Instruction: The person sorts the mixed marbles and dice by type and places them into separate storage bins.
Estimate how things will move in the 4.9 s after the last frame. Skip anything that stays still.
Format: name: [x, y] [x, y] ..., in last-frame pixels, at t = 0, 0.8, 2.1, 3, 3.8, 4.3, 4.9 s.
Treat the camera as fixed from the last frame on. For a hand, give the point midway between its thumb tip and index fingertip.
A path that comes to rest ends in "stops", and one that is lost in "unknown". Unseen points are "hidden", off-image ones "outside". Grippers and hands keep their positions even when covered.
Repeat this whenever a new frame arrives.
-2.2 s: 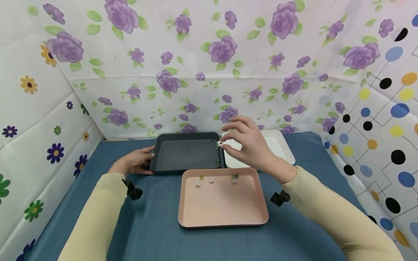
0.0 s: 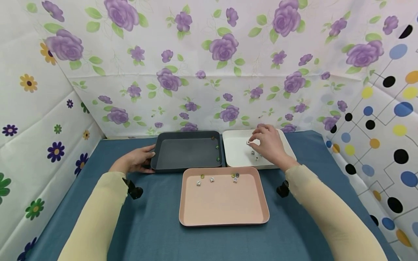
white die: [248, 142] [246, 153] stops
right hand: [246, 143] [245, 150] [244, 146] [240, 157] [236, 168] [236, 175] [233, 181]

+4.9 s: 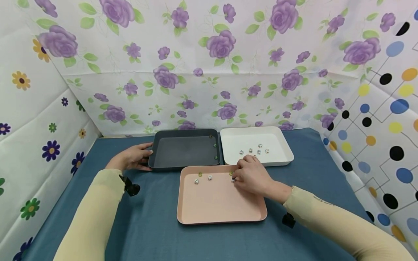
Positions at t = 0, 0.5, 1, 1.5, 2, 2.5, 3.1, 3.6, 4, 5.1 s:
white die: [233, 181] [233, 182] [233, 183] [232, 183] [233, 182] [233, 178] [236, 163] [238, 154] [241, 147] [269, 131]
right hand: [231, 179] [231, 181] [231, 181] [230, 182] [230, 182] [231, 177] [235, 164] [237, 155] [241, 148] [267, 132]

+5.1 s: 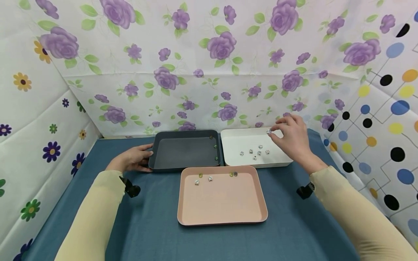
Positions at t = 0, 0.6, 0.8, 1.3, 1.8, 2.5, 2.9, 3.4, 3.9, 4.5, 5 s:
white die: [269, 132] [272, 138] [273, 141] [270, 150] [270, 154] stops
right hand: [267, 133] [270, 140] [271, 142] [269, 151] [268, 153] [267, 150] [260, 150] [247, 156] [234, 163] [220, 171] [215, 173]

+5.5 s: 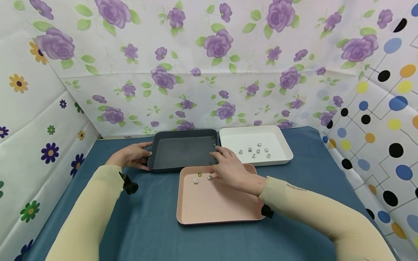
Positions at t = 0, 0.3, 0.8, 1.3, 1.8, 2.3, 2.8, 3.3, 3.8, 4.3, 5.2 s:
white die: [210, 178] [210, 178] [209, 179] [210, 182] [211, 170] [221, 152] [232, 142] [246, 133] [256, 129] [262, 133] [265, 148]
right hand: [209, 174] [208, 175] [208, 177] [209, 180] [211, 169] [221, 152] [232, 142] [245, 135] [255, 130] [260, 134] [263, 149]

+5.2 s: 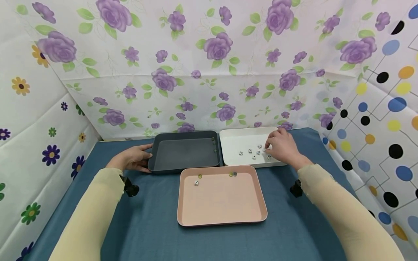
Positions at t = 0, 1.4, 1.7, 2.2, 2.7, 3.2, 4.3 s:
right hand: [263, 150] [249, 144] [240, 145] [226, 152] [211, 166] [200, 179] [196, 188]

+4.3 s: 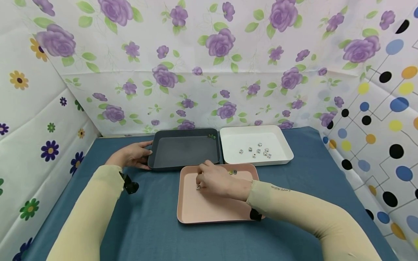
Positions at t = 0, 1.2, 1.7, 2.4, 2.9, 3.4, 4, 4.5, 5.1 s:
white die: [198, 187] [199, 181] [205, 173] [216, 162] [227, 151] [238, 141] [250, 130] [255, 128] [258, 135]
right hand: [196, 185] [199, 179] [205, 171] [216, 162] [226, 151] [237, 142] [248, 132] [253, 129] [256, 136]

